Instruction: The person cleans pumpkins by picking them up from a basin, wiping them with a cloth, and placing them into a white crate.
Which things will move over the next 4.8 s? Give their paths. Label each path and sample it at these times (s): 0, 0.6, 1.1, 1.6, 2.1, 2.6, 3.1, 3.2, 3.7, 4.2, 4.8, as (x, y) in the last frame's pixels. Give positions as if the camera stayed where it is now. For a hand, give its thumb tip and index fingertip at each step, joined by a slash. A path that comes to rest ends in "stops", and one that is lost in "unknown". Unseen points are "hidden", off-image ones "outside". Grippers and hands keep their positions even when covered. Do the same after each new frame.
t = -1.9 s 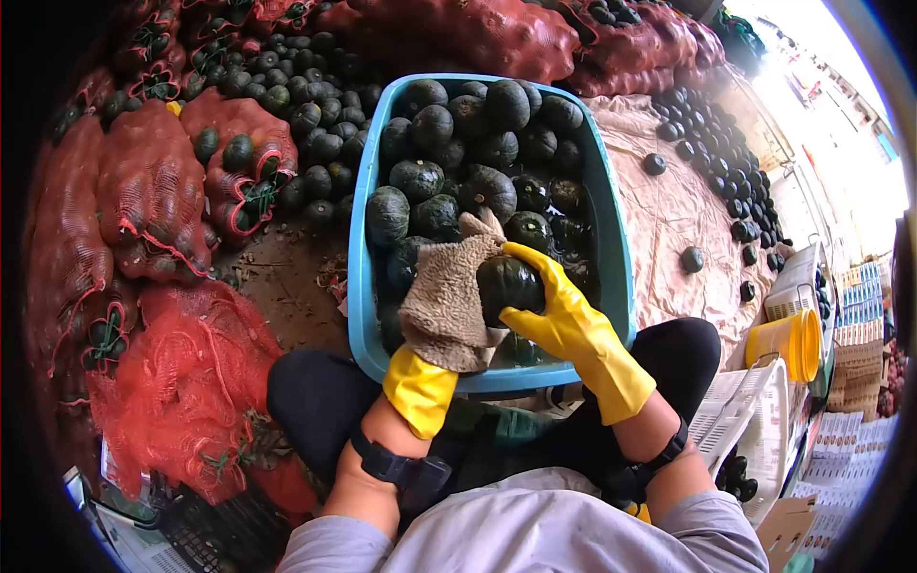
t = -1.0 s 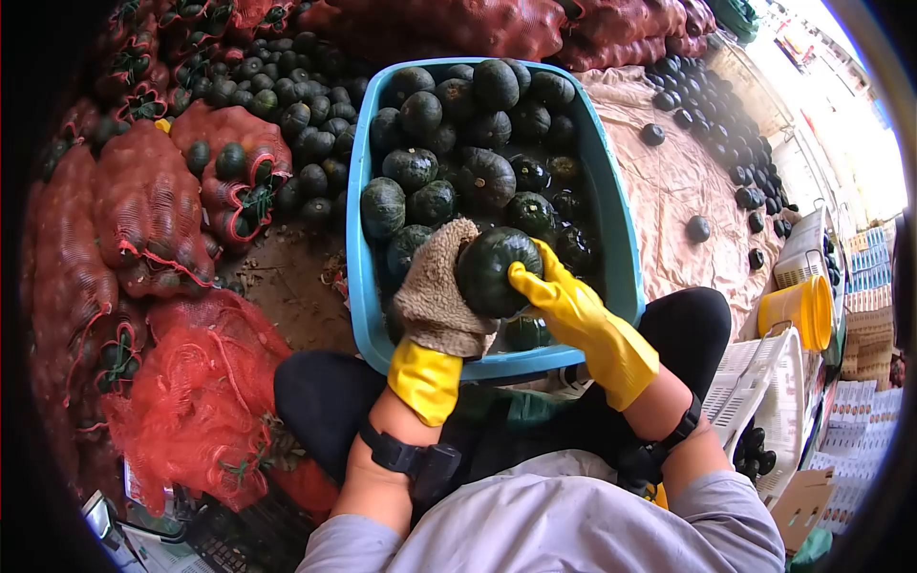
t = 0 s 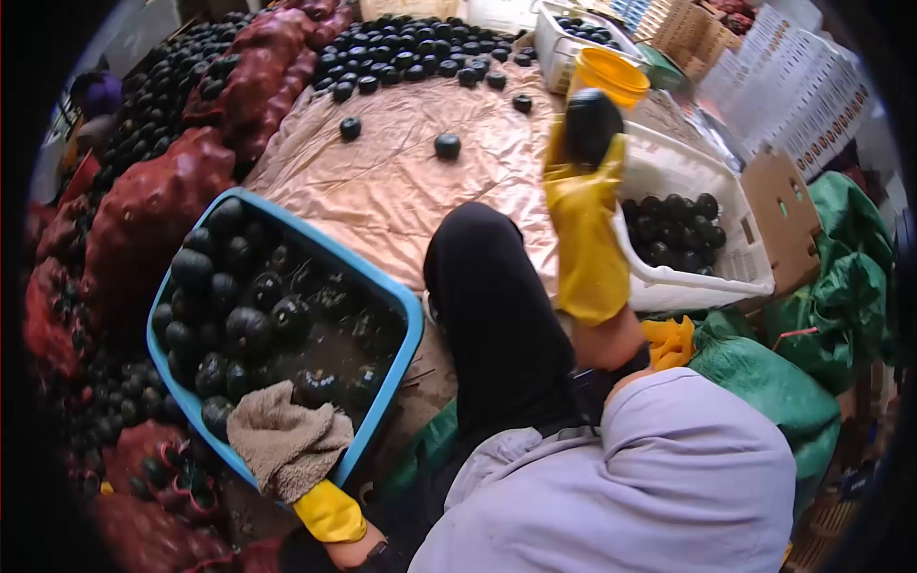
beige cloth: (287, 437) (281, 456) (302, 443) (319, 425) (290, 442) (308, 441) (298, 435) (292, 436) (271, 454) (305, 438) (310, 409)
dark green pumpkin: hidden (311, 384) (287, 410) (288, 349) (293, 400) (284, 394) (289, 387) (289, 388) (282, 406) (304, 321) hidden
left hand: (326, 415)/(271, 380) (307, 418)/(250, 395) (327, 389)/(277, 363) (336, 379)/(291, 361) (301, 388)/(275, 364) (332, 389)/(272, 373) (319, 394)/(262, 387) (318, 405)/(259, 384) (305, 406)/(249, 387) (337, 411)/(290, 412) (309, 396)/(309, 385)
right hand: (539, 106)/(506, 87) (319, 399)/(304, 370) (283, 423)/(259, 385) (276, 376)/(268, 333) (269, 389)/(259, 365) (272, 395)/(276, 366) (288, 397)/(287, 365) (302, 407)/(279, 363) (289, 415)/(268, 377) (294, 298)/(287, 302) (624, 157)/(629, 152)

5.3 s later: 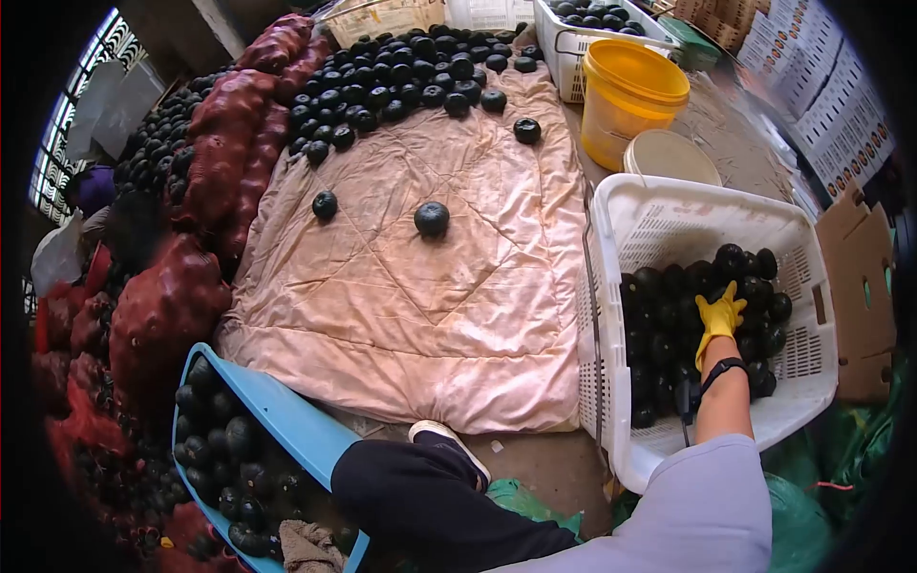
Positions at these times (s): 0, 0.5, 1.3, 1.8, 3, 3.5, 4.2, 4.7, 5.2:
beige cloth: (308, 547) (308, 547) outside (293, 547) outside (286, 572) outside (291, 570) outside
dark green pumpkin: hidden hidden (269, 519) (285, 492) (270, 550) (281, 536) (272, 557) (284, 544) (284, 548)
left hand: (314, 530)/(314, 525) (324, 530)/(312, 523) (305, 564)/(283, 555) (282, 527)/(276, 513) (285, 559)/(256, 541) (288, 554)/(251, 545) (277, 568)/(243, 555) (301, 557)/(259, 542) (291, 561)/(266, 544)
right hand: (702, 299)/(735, 280) (675, 257)/(642, 233) (243, 509)/(235, 483) (299, 514)/(281, 493) (256, 549)/(241, 525) (295, 547)/(280, 516) (273, 563)/(262, 539) (269, 545)/(274, 530) (293, 563)/(268, 528)

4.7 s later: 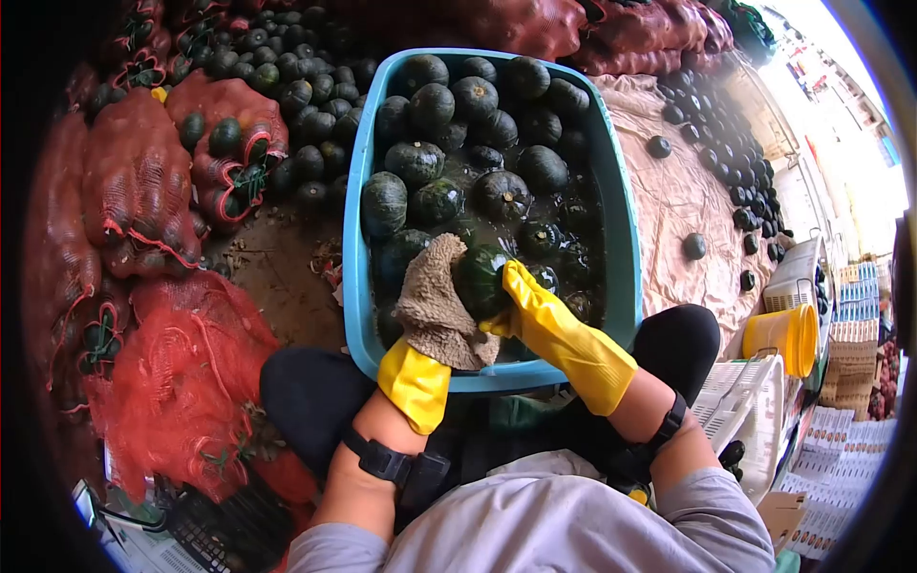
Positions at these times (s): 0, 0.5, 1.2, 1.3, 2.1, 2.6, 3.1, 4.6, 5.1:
beige cloth: (438, 308) (460, 317) (451, 307) (451, 305) (472, 317) (448, 316) (455, 316) (450, 308) (441, 299)
dark green pumpkin: (539, 279) (539, 279) (539, 279) (527, 288) (521, 266) (499, 311) (492, 278) hidden hidden
dark green pumpkin: (539, 238) (539, 238) (539, 238) (539, 238) (539, 238) (539, 238) (539, 238) (539, 238) (520, 229)
left hand: (491, 314)/(462, 245) (516, 313)/(499, 265) (498, 318)/(492, 300) (494, 314)/(488, 295) (528, 310)/(518, 258) (526, 318)/(520, 282) (514, 315)/(484, 253) (490, 313)/(481, 269) (475, 277)/(467, 254)
right hand: (503, 270)/(485, 256) (478, 310)/(511, 253) (593, 293)/(594, 253) (523, 307)/(531, 267) (493, 290)/(510, 252) (507, 289)/(499, 260) (500, 276)/(501, 255) (709, 260)/(711, 226) (515, 255)/(506, 215)

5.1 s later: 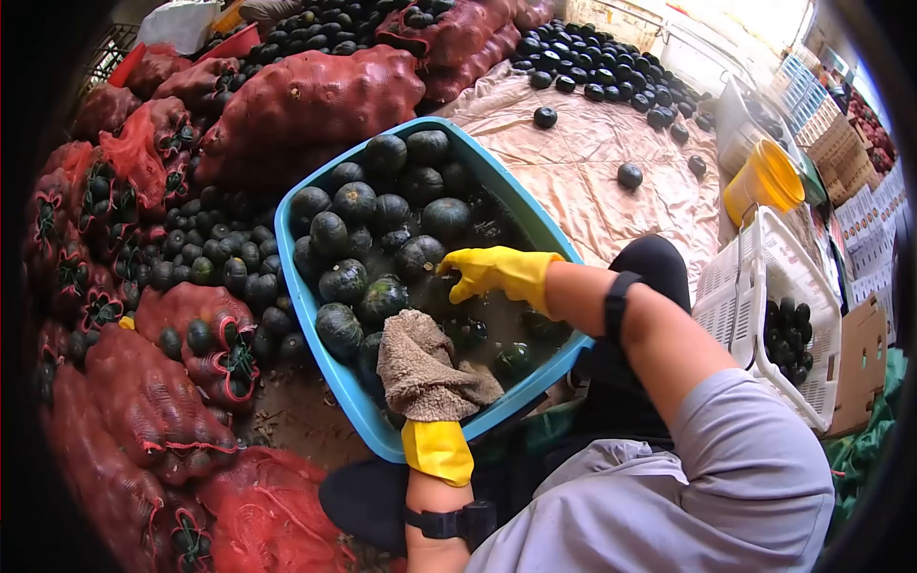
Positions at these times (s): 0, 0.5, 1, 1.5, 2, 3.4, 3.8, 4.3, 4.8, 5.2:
dark green pumpkin: (451, 279) (454, 363) (444, 351) (445, 353) (444, 357) (437, 351) (491, 284) hidden hidden hidden
dark green pumpkin: hidden hidden hidden (467, 277) (467, 277) (467, 277) (467, 277) (467, 277) (442, 292) (455, 361)
left hand: (443, 339)/(426, 325) (476, 336)/(464, 312) (490, 338)/(478, 303) (488, 361)/(438, 318) (489, 366)/(435, 320) (471, 369)/(424, 324) (464, 352)/(463, 336) (450, 337)/(433, 326) (445, 326)/(426, 317) (479, 342)/(451, 307)
right hand: (460, 302)/(436, 275) (435, 356)/(430, 334) (431, 351)/(422, 326) (446, 379)/(425, 330) (452, 382)/(428, 334) (443, 363)/(425, 321) (507, 294)/(495, 259) (497, 256)/(489, 217) (441, 323)/(432, 282) (441, 364)/(435, 320)

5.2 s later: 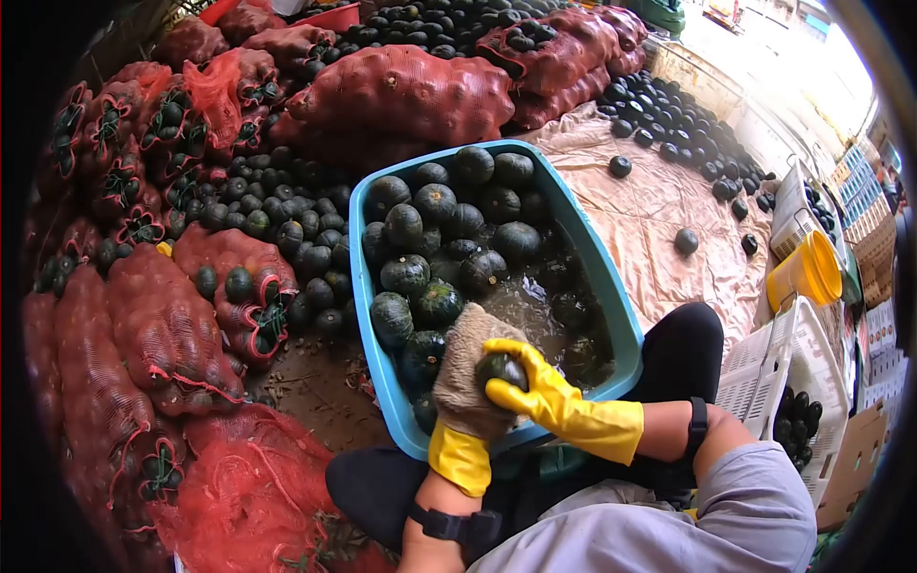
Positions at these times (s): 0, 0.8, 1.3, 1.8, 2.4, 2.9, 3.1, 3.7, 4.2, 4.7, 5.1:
beige cloth: (467, 372) (475, 387) (463, 381) (451, 375) (470, 389) (448, 385) (449, 380) (500, 387) (519, 395) (486, 387) (480, 383)
dark green pumpkin: (502, 375) (504, 344) (496, 357) (495, 361) (498, 352) (844, 338) hidden hidden hidden hidden hidden
dark green pumpkin: hidden hidden hidden hidden hidden (535, 351) (535, 351) (520, 316) (513, 361) (511, 351) (502, 355)
left hand: (525, 364)/(508, 325) (533, 370)/(486, 327) (517, 373)/(481, 328) (521, 366)/(488, 322) (504, 357)/(479, 328) (491, 358)/(474, 342) (487, 362)/(470, 345) (539, 366)/(528, 341) (561, 360)/(550, 330) (536, 380)/(494, 328) (538, 373)/(507, 331)
right hand: (489, 375)/(493, 333) (511, 334)/(509, 299) (498, 369)/(496, 326) (501, 370)/(487, 324) (492, 372)/(492, 318) (807, 302)/(787, 251) (533, 339)/(530, 312) (494, 326)/(502, 302) (498, 357)/(496, 325) (507, 349)/(503, 313) (493, 372)/(494, 324)

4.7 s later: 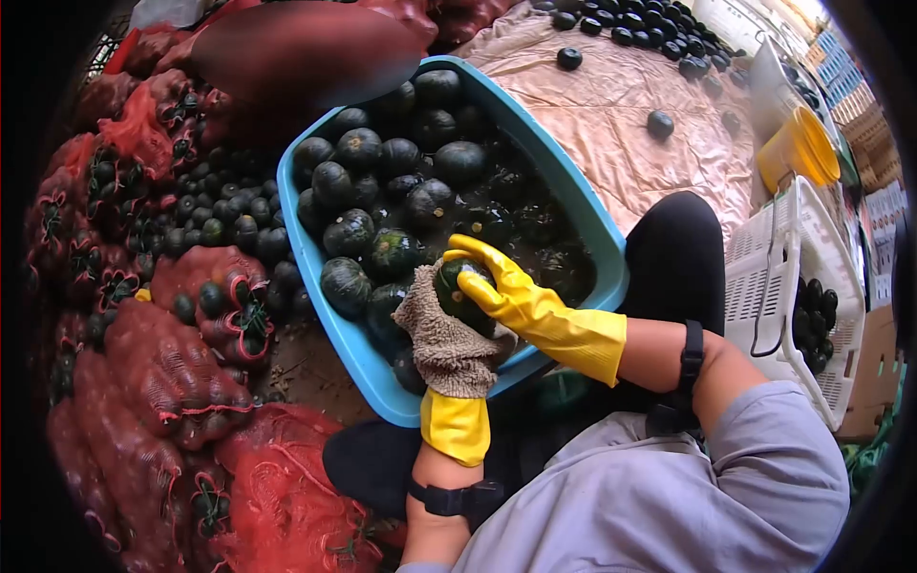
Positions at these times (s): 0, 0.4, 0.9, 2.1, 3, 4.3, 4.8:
beige cloth: (447, 338) (436, 337) (422, 336) (427, 332) (433, 327) (425, 325) (451, 322)
dark green pumpkin: (466, 291) (456, 298) (461, 310) hidden hidden hidden hidden
small green pumpkin: hidden hidden hidden (488, 293) (525, 318) (525, 318) hidden
dark green pumpkin: (483, 225) (483, 225) (483, 225) (483, 225) (470, 225) (476, 259) (468, 261)
left hand: (504, 317)/(439, 270) (500, 311)/(452, 271) (489, 314)/(448, 273) (458, 314)/(445, 305) (451, 306)/(435, 290) (477, 298)/(436, 259) (495, 296)/(463, 250)
right hand: (460, 290)/(448, 249) (454, 318)/(442, 264) (465, 346)/(443, 280) (492, 307)/(488, 271) (467, 250)/(460, 201) (478, 232)/(433, 231) (451, 297)/(451, 245)

